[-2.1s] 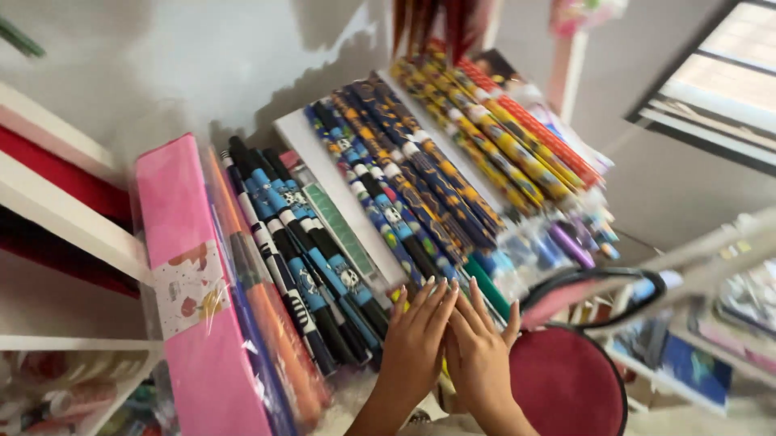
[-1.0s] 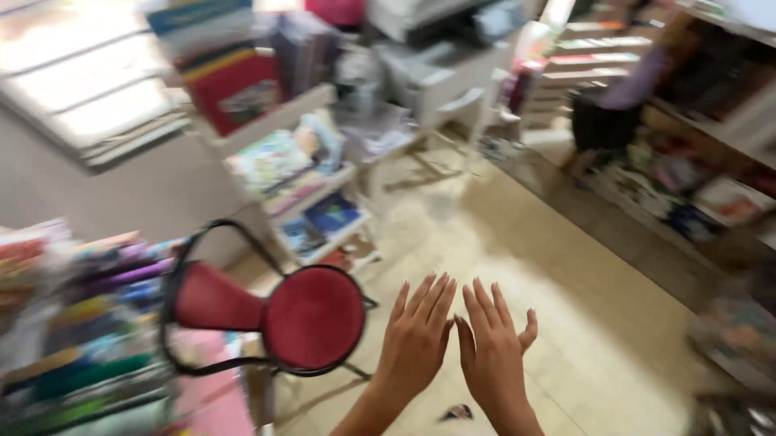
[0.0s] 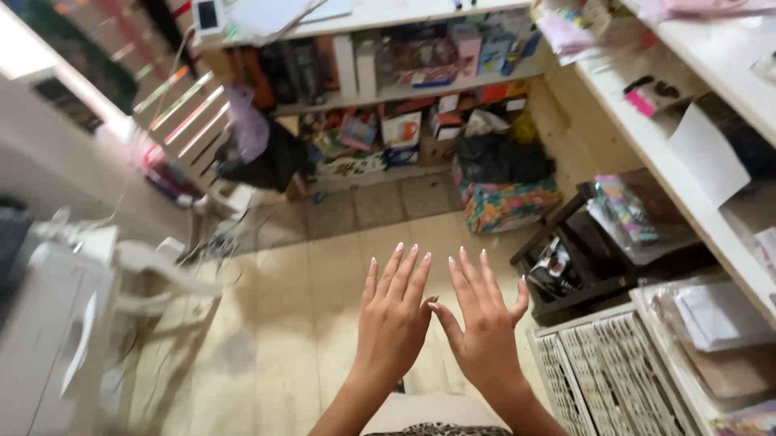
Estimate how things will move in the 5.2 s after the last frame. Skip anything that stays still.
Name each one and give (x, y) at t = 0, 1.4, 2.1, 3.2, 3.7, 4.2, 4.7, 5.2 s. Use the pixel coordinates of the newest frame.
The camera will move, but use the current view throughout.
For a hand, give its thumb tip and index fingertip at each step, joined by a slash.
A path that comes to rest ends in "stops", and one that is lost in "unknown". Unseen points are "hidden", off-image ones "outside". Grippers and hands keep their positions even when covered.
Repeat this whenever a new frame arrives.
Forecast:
blue wrapping paper roll with green cartoon print: hidden outside outside outside (322, 40) (356, 161) (375, 300) outside
left hand: (430, 296)/(428, 258) outside outside outside (343, 33)/(334, 22) (361, 135)/(344, 126) (340, 246)/(336, 269) outside
right hand: (433, 306)/(449, 263) outside outside outside (355, 36)/(339, 28) (356, 138)/(344, 137) (333, 258)/(328, 273) outside

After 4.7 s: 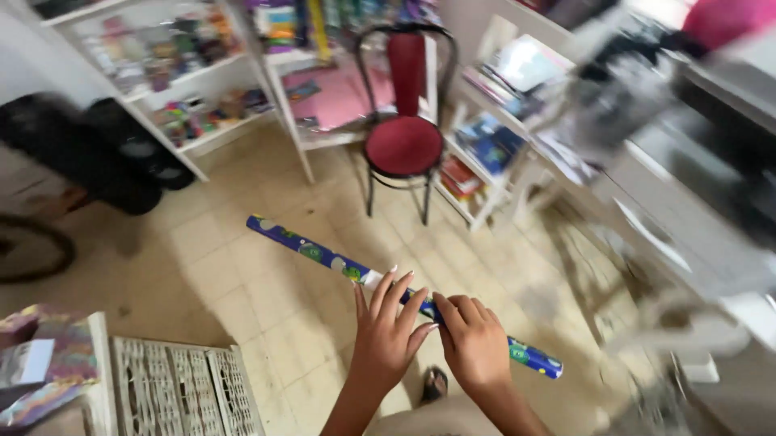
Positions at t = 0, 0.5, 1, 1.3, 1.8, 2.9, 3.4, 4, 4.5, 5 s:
blue wrapping paper roll with green cartoon print: (373, 280) (278, 183) (264, 62) (264, 16) outside outside outside outside stops
left hand: (435, 322)/(424, 293) (335, 177)/(320, 176) (285, 66)/(286, 52) (285, 25)/(282, 4) outside outside outside outside outside outside
right hand: (440, 316)/(435, 295) (343, 187)/(325, 173) (307, 80)/(299, 62) (294, 35)/(289, 16) outside outside outside outside outside outside

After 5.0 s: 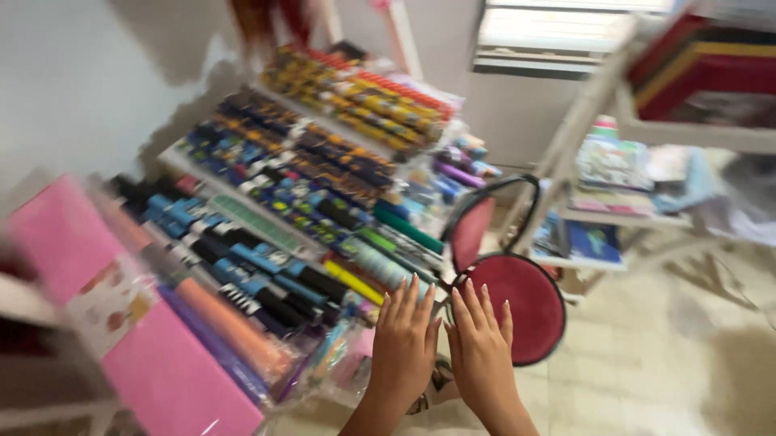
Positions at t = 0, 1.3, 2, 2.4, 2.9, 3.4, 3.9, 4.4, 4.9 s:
left hand: (439, 317)/(435, 286) outside outside unknown
right hand: (449, 325)/(451, 292) outside outside unknown

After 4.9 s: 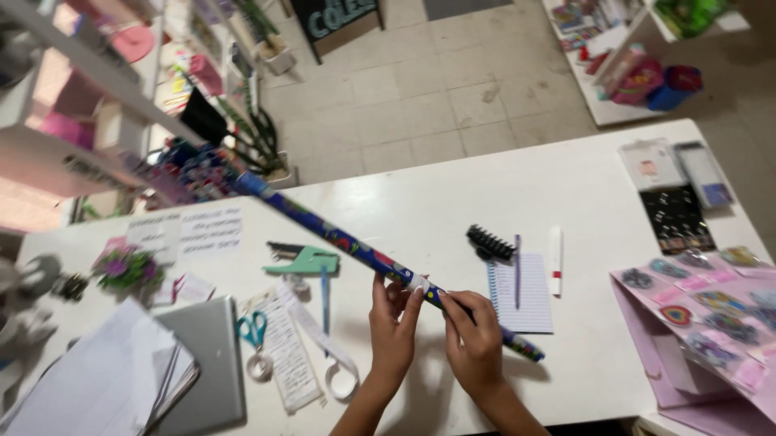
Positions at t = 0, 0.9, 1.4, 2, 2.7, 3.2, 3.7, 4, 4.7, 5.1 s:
blue wrapping paper roll with multicolored cartoon print: (420, 283) outside outside outside hidden hidden hidden hidden hidden hidden
left hand: (420, 290)/(391, 256) outside outside outside unknown
right hand: (449, 308)/(442, 291) outside outside outside unknown

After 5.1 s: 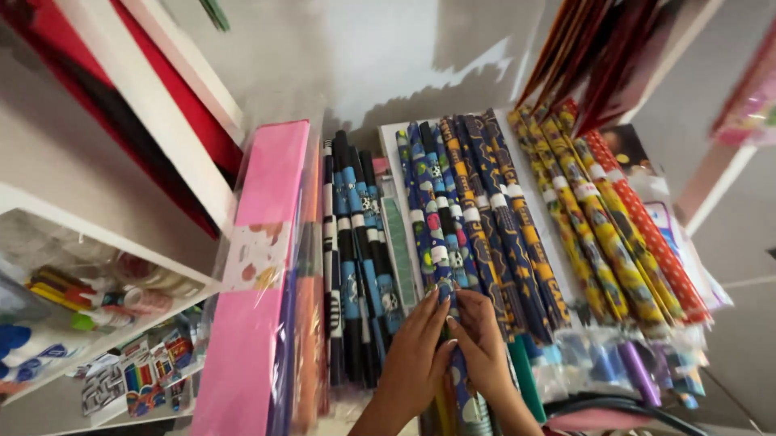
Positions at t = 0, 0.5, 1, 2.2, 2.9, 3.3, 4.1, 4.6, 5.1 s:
blue wrapping paper roll with multicolored cartoon print: (440, 254) (437, 231) (432, 232) (432, 232) (432, 232) (432, 232) hidden hidden hidden
bunch of black and light blue wrapping paper rolls: (355, 222) (355, 222) (355, 222) (359, 223) (361, 228) (361, 226) (430, 275) outside outside
left hand: (455, 336)/(451, 297) (436, 308)/(439, 280) (383, 324)/(381, 290) (377, 361)/(367, 316) (393, 360)/(364, 311) (387, 360)/(375, 318) outside/(397, 383) outside outside
right hand: (452, 320)/(457, 295) (439, 287)/(436, 258) (384, 323)/(372, 291) (368, 341)/(394, 297) (374, 338)/(384, 308) (378, 339)/(387, 309) outside/(439, 391) outside outside

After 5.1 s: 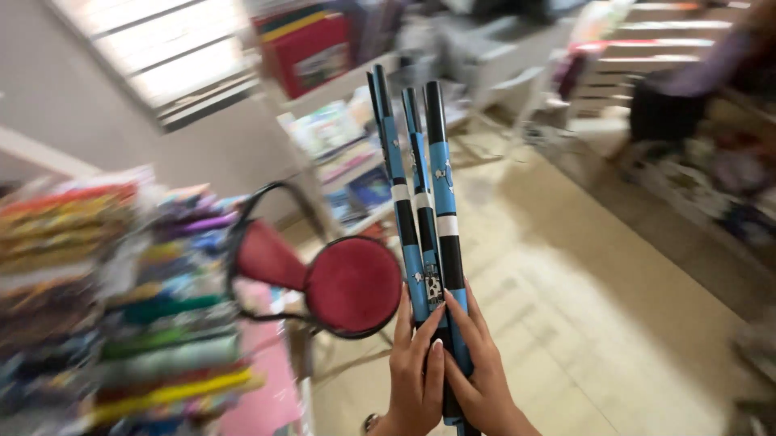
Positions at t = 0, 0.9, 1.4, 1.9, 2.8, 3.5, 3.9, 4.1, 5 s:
bunch of black and light blue wrapping paper rolls: (424, 206) outside outside outside outside outside outside outside outside
left hand: (436, 344)/(437, 303) outside outside outside outside outside outside outside outside
right hand: (441, 342)/(444, 291) outside outside outside outside outside outside outside outside

